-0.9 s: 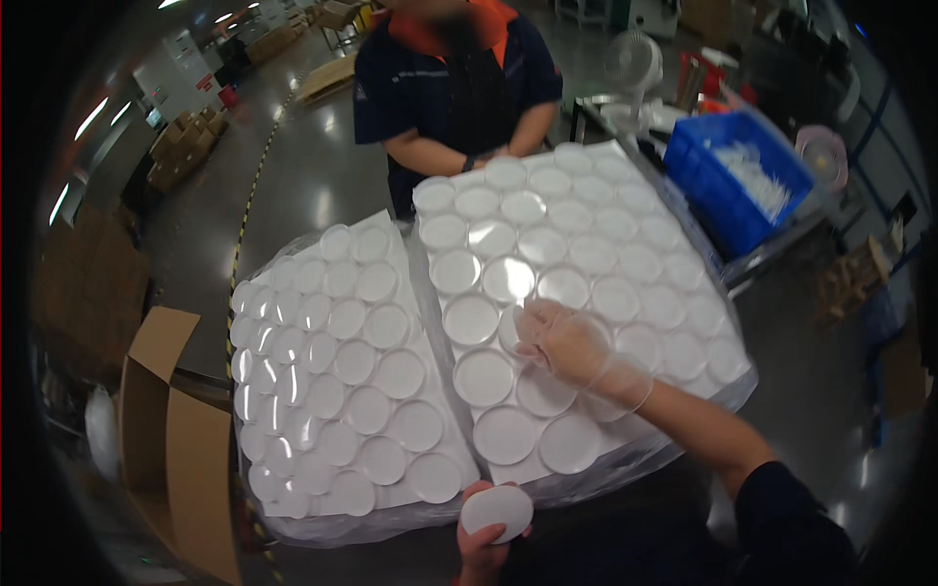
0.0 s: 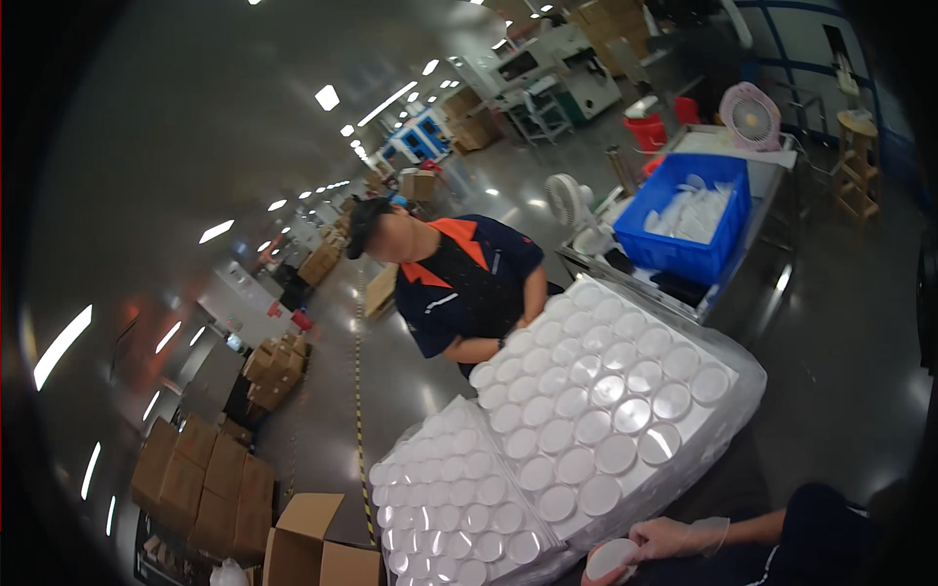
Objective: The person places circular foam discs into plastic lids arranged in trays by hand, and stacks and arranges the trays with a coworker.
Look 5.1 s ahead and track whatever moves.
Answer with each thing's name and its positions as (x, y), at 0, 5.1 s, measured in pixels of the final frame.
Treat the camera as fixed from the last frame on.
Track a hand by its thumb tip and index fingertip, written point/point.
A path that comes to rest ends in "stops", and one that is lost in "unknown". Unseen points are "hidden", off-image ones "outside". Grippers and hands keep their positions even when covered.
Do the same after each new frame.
right hand: (626, 561)/(635, 548) (654, 538)/(653, 534)

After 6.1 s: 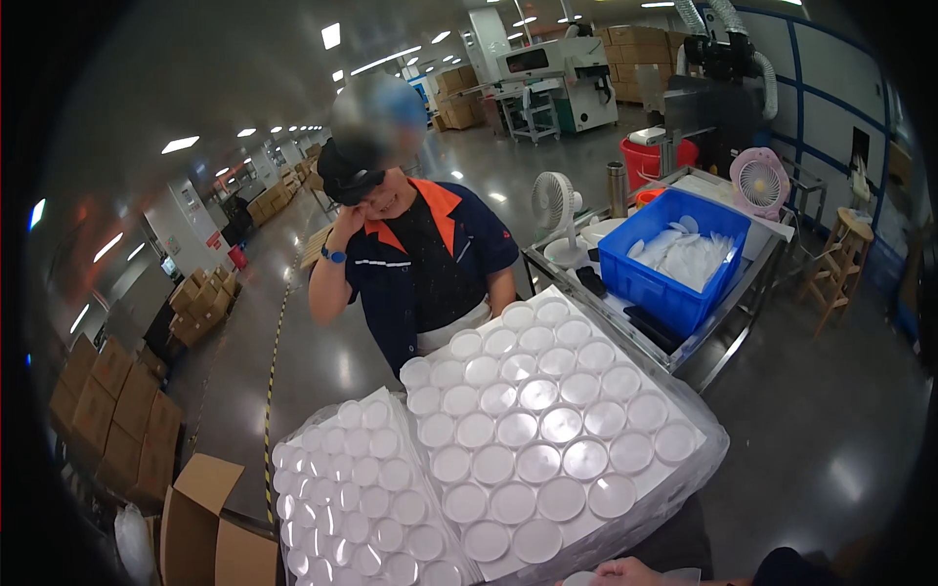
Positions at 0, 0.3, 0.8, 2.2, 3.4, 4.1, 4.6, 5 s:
stack of white foam discs: (580, 582) outside outside outside outside outside outside (528, 577)
white foam disc: hidden hidden outside outside (671, 440) stops
left hand: outside/(576, 585) outside outside/(578, 582) outside outside/(566, 571) outside/(588, 575) outside/(551, 571) outside/(514, 553)
right hand: (593, 580)/outside (594, 582)/outside (589, 582)/outside (593, 583)/outside (685, 424)/(689, 417) (650, 479)/(657, 446) (553, 526)/(554, 500) (534, 541)/(539, 506)

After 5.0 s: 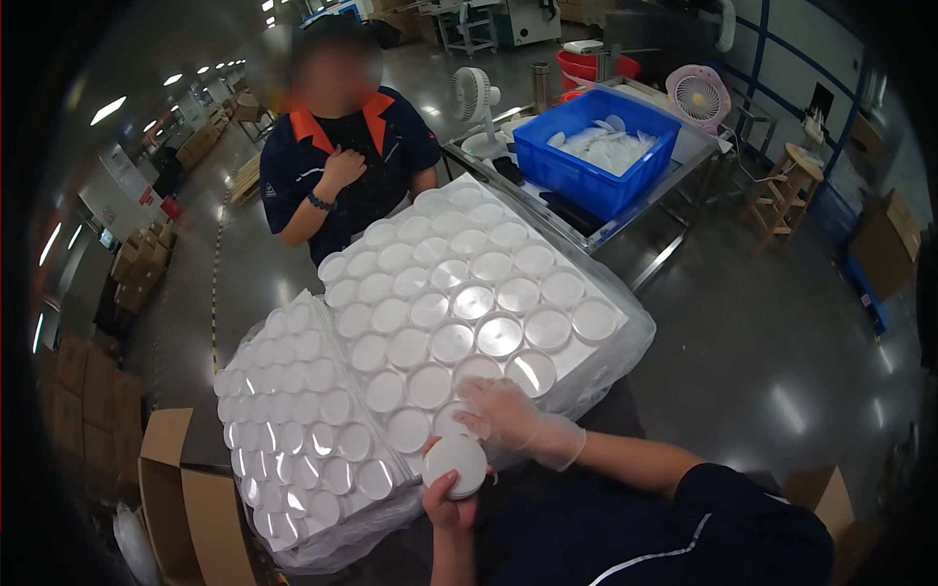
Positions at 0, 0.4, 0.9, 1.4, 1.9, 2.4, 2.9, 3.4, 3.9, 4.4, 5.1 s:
stack of white foam discs: (454, 466) (478, 475) (484, 477) (500, 484) hidden hidden hidden hidden hidden (503, 493) (509, 461)
white foam disc: hidden hidden (494, 462) (522, 421) hidden hidden hidden hidden hidden (554, 315) (548, 325)
left hand: (449, 479)/(437, 440) (460, 476)/(465, 445) (490, 490)/(475, 453) (497, 495)/(492, 455) unknown
right hand: (458, 428)/(460, 389) (474, 476)/(478, 438) (503, 458)/(498, 442) (532, 408)/(535, 411) (544, 322)/(543, 316) (517, 303)/(524, 296) (520, 311)/(543, 287) (535, 312)/(535, 296) (553, 301)/(553, 291) (556, 307)/(562, 309) (536, 344)/(544, 324)

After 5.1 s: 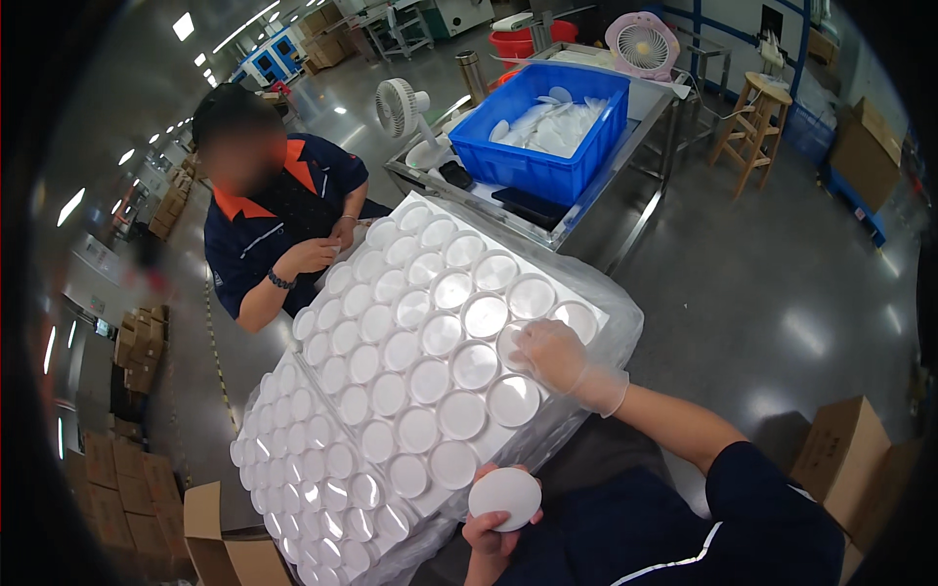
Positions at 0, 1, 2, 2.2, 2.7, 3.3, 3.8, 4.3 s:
stack of white foam discs: (504, 498) (469, 490) (485, 501) (486, 502) (479, 505) (466, 491) hidden hidden
white foam disc: hidden hidden (493, 490) (498, 490) (503, 358) (483, 364) hidden hidden
left hand: (501, 516)/(498, 471) (482, 503)/(452, 467) (496, 510)/(471, 476) (491, 513)/(473, 480) (482, 517)/(467, 482) (462, 507)/(450, 466) (486, 464)/(471, 451) (466, 456)/(430, 439)
right hand: (515, 363)/(519, 340) (490, 470)/(493, 440) (508, 481)/(512, 478) (510, 476)/(506, 477) (517, 355)/(518, 356) (482, 405)/(465, 374) (411, 452)/(419, 425) (409, 443)/(423, 429)

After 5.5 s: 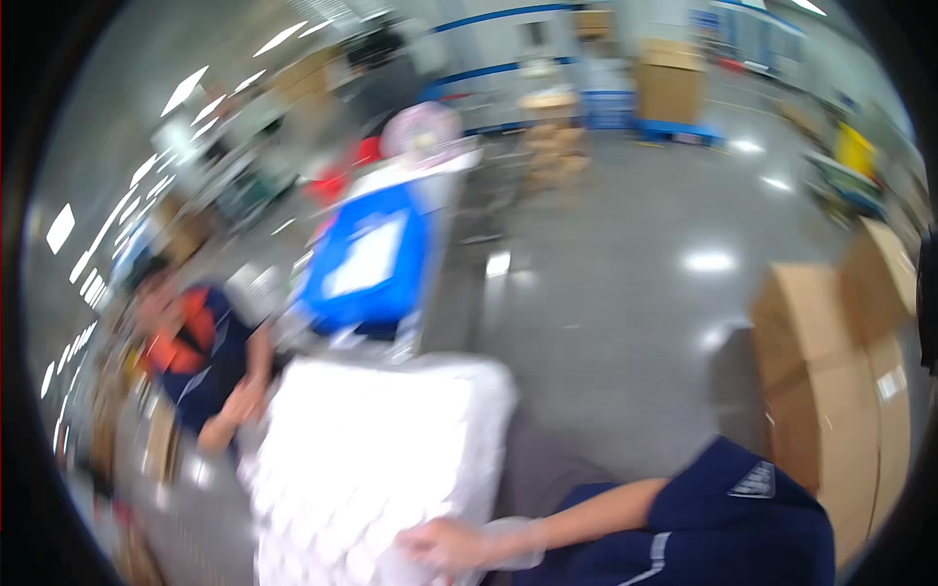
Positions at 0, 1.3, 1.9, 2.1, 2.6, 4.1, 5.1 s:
stack of white foam discs: hidden outside outside (413, 585) (415, 581) (405, 576) (394, 568)
white foam disc: hidden (380, 484) (372, 499) stops
left hand: (433, 581)/(418, 582) outside/(424, 574) outside/(398, 575) outside/(391, 573) outside/(393, 568) outside/(382, 563) (393, 579)/(380, 556)
right hand: (413, 550)/(407, 547) (372, 487)/(371, 478) (397, 518)/(384, 505) (396, 519)/(391, 507) (404, 521)/(389, 507) (339, 473)/(336, 463) (359, 510)/(353, 496)

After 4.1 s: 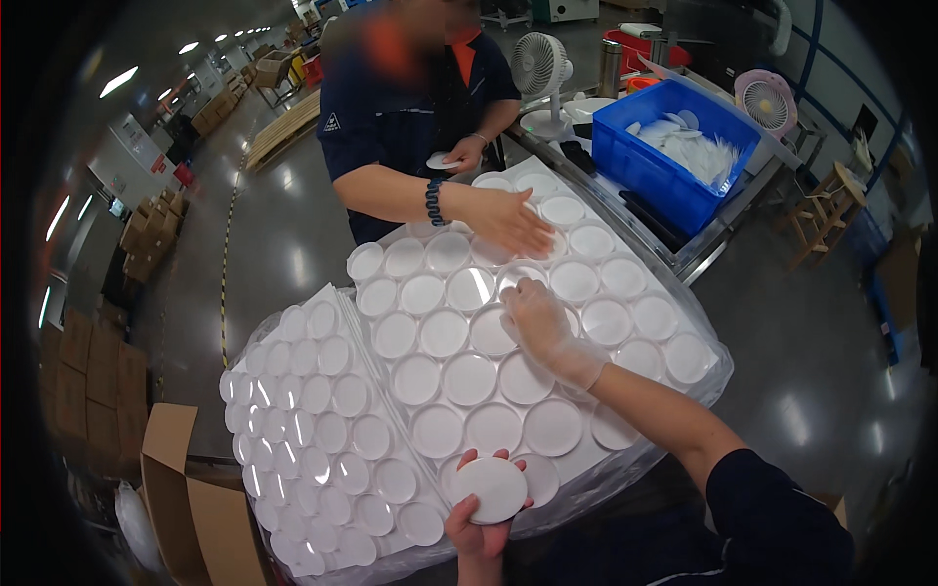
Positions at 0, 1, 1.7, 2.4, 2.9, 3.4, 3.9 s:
stack of white foam discs: (488, 489) (478, 469) (491, 473) (501, 483) (507, 483) (514, 483) (524, 481)
white foam disc: hidden hidden (523, 435) (557, 322) (547, 330) stops
left hand: (471, 501)/(469, 453) (472, 484)/(470, 441) (482, 471)/(473, 440) (496, 486)/(491, 450) (502, 490)/(498, 447) (509, 491)/(507, 448) (520, 488)/(516, 445)
right hand: (503, 316)/(509, 305) (489, 372)/(491, 349) (537, 420)/(540, 413) (553, 323)/(563, 308) (545, 363)/(537, 335) (553, 372)/(528, 338) (547, 373)/(531, 341)

